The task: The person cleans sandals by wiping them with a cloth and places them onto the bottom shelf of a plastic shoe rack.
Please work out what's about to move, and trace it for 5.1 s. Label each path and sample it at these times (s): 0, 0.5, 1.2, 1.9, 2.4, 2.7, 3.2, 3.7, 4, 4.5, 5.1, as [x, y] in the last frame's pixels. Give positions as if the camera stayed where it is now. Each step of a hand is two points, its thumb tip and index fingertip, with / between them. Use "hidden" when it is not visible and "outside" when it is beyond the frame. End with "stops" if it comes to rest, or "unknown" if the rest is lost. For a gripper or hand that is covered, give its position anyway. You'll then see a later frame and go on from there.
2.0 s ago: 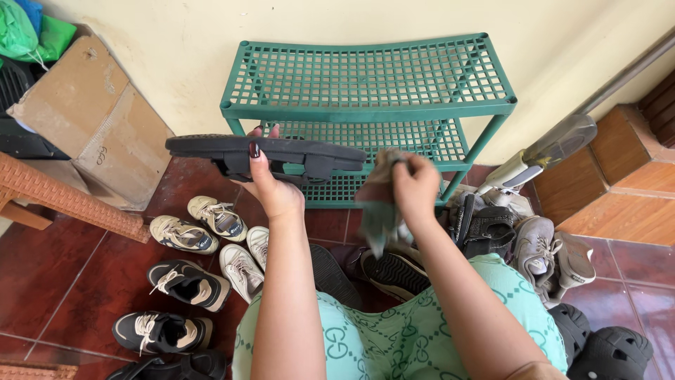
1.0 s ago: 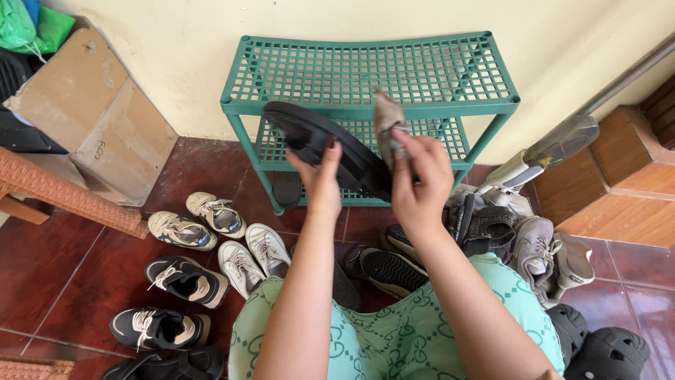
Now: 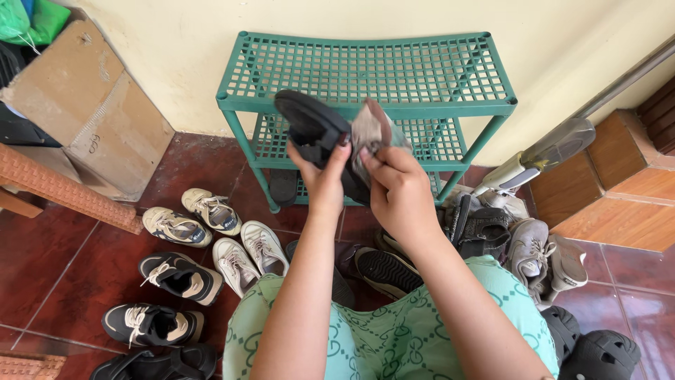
black strap sandal: [325, 142] [332, 138] [352, 160] [365, 175] [367, 168] [364, 157] [379, 157] [375, 179] [392, 168] [374, 166] [379, 155]
green and brown cloth: [371, 135] [378, 144] [390, 165] [389, 140] [411, 168] [404, 162] [419, 168] [439, 183] [475, 165] [404, 146] [453, 152]
left hand: [345, 147]/[300, 127] [356, 144]/[299, 130] [358, 144]/[316, 131] [392, 181]/[344, 132] [393, 184]/[334, 129] [394, 180]/[333, 125] [392, 190]/[347, 122] [392, 208]/[388, 137] [393, 210]/[378, 136] [396, 200]/[357, 131] [391, 190]/[344, 114]
right hand: [378, 174]/[363, 155] [392, 170]/[384, 150] [406, 155]/[400, 143] [392, 167]/[388, 151] [416, 146]/[424, 138] [408, 155]/[415, 146] [424, 148]/[436, 151] [440, 147]/[446, 145] [514, 124]/[520, 116] [428, 154]/[410, 132] [479, 141]/[480, 122]

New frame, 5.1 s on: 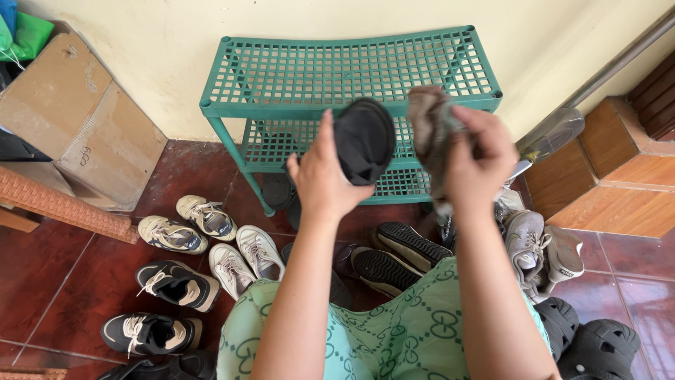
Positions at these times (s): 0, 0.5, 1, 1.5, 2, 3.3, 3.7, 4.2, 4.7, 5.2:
black strap sandal: [359, 150] [363, 163] [361, 172] [367, 171] [354, 167] [369, 171] [345, 197] [339, 197] [341, 195] [342, 192]
green and brown cloth: [432, 142] [395, 137] [399, 197] [437, 153] [392, 128] [400, 214] [391, 231] [354, 178] [356, 158] [371, 166]
left hand: [374, 184]/[320, 110] [387, 198]/[353, 119] [378, 205]/[365, 125] [381, 210]/[366, 132] [369, 201]/[351, 126] [327, 140]/[334, 122] [317, 136]/[350, 138] [303, 135]/[338, 134] [311, 142]/[318, 139] [314, 142]/[310, 132]
right hand: [457, 130]/[457, 110] [395, 167]/[391, 140] [389, 179]/[385, 166] [457, 124]/[472, 120] [380, 162]/[374, 146] [388, 154]/[399, 151] [364, 175]/[369, 168] [351, 183]/[344, 167] [357, 188]/[344, 176] [375, 194]/[367, 186]

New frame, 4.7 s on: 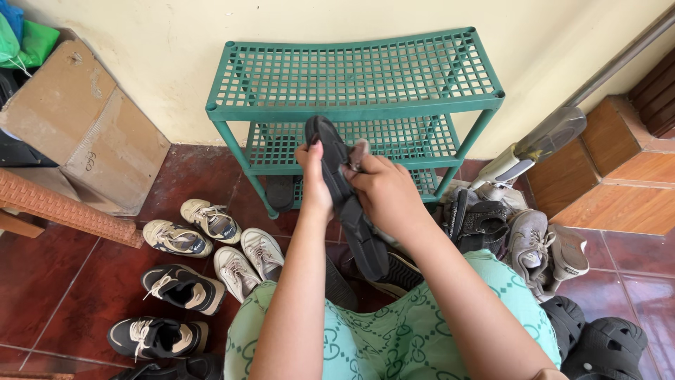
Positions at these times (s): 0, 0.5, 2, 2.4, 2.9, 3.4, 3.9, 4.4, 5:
black strap sandal: [343, 197] [344, 195] [299, 170] [327, 183] [342, 193] [324, 187] [323, 193] [354, 204] [346, 200]
green and brown cloth: [358, 160] [372, 169] [402, 203] [362, 188] [375, 177] [421, 184] [384, 202] [383, 126] [389, 148]
left hand: [313, 145]/[320, 142] [316, 145]/[311, 136] [239, 146]/[251, 122] [298, 147]/[294, 132] [328, 155]/[315, 135] [272, 141]/[313, 125] [264, 142]/[325, 125] [322, 155]/[338, 138] [316, 144]/[341, 134]
right hand: [359, 190]/[346, 179] [377, 196]/[369, 188] [400, 182]/[392, 179] [344, 189]/[343, 173] [364, 199]/[364, 198] [436, 145]/[418, 137] [385, 184]/[370, 174] [381, 161]/[374, 145] [392, 161]/[383, 147]

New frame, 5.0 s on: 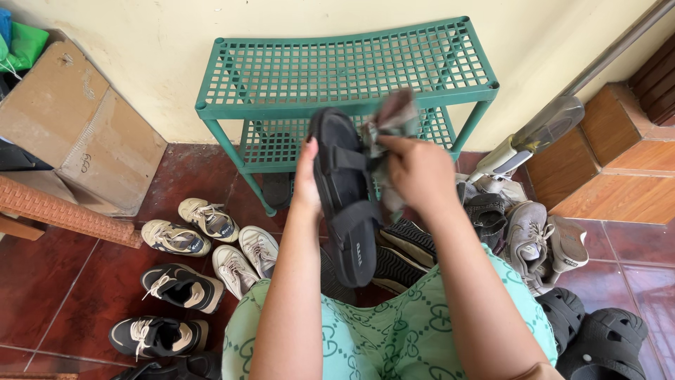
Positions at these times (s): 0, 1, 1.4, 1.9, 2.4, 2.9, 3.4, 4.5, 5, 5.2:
black strap sandal: [345, 195] [310, 165] [280, 167] [277, 165] [256, 168] [260, 164] [265, 178] [343, 181] [348, 160] [354, 179]
green and brown cloth: [388, 142] [348, 167] [395, 206] [350, 176] [389, 202] [365, 159] [382, 164] [393, 205] [408, 106] [388, 118]
left hand: [314, 139]/[339, 128] [313, 149]/[267, 138] [224, 157]/[223, 157] [228, 157]/[220, 166] [169, 194]/[188, 154] [178, 183]/[197, 141] [171, 171]/[215, 121] [287, 134]/[313, 121] [344, 159]/[321, 142] [358, 179]/[343, 154]
right hand: [391, 156]/[381, 141] [365, 189]/[350, 188] [394, 174]/[381, 173] [334, 192]/[323, 176] [392, 173]/[378, 166] [389, 171]/[375, 160] [393, 148]/[385, 143] [359, 168]/[361, 166] [386, 141]/[390, 132] [367, 148]/[365, 138]

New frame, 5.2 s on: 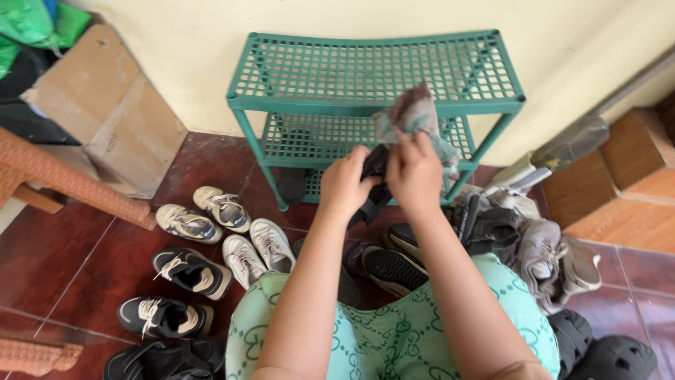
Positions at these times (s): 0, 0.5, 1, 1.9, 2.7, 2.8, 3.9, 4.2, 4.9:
black strap sandal: [372, 179] [330, 161] [252, 207] [307, 173] [308, 174] [309, 176] [338, 182] stops
green and brown cloth: [416, 121] [399, 189] [349, 258] [345, 233] [337, 235] [343, 234] [365, 263] [398, 228] [422, 206]
black strap sandal: [344, 283] [344, 283] [344, 283] [344, 283] [344, 283] [344, 283] [329, 247] [363, 206] [346, 193]
left hand: [378, 179]/[366, 154] [338, 149]/[315, 135] [264, 196]/[252, 201] [295, 216]/[286, 186] [298, 212]/[293, 185] [298, 213]/[293, 184] [287, 239]/[287, 234] [315, 199]/[320, 190] [297, 160]/[342, 142]
right hand: [391, 149]/[391, 139] [414, 154]/[409, 164] [319, 232]/[322, 234] [341, 205]/[343, 210] [339, 206]/[352, 199] [342, 202]/[351, 199] [331, 250]/[330, 235] [371, 204]/[355, 212] [425, 163]/[417, 177]

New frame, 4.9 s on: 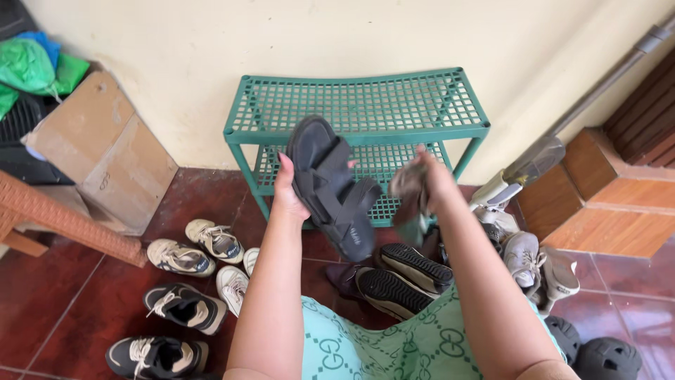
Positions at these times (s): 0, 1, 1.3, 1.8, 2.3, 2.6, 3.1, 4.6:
green and brown cloth: [411, 198] [389, 118] [397, 114] [399, 106] [401, 168] [405, 146] [410, 174] [377, 139]
black strap sandal: [330, 190] [378, 192] [384, 189] [371, 183] [370, 187] [356, 175] [359, 190] [355, 193]
left hand: [277, 159]/[323, 137] [336, 135]/[370, 127] [365, 150]/[378, 120] [362, 144]/[374, 113] [354, 151]/[378, 113] [312, 134]/[360, 122] [328, 136]/[368, 139] [333, 133]/[360, 137]
right hand: [411, 154]/[404, 169] [364, 147]/[367, 130] [391, 121]/[394, 112] [397, 131]/[395, 113] [403, 143]/[403, 136] [408, 118]/[414, 115] [412, 115]/[419, 106] [378, 152]/[370, 140]

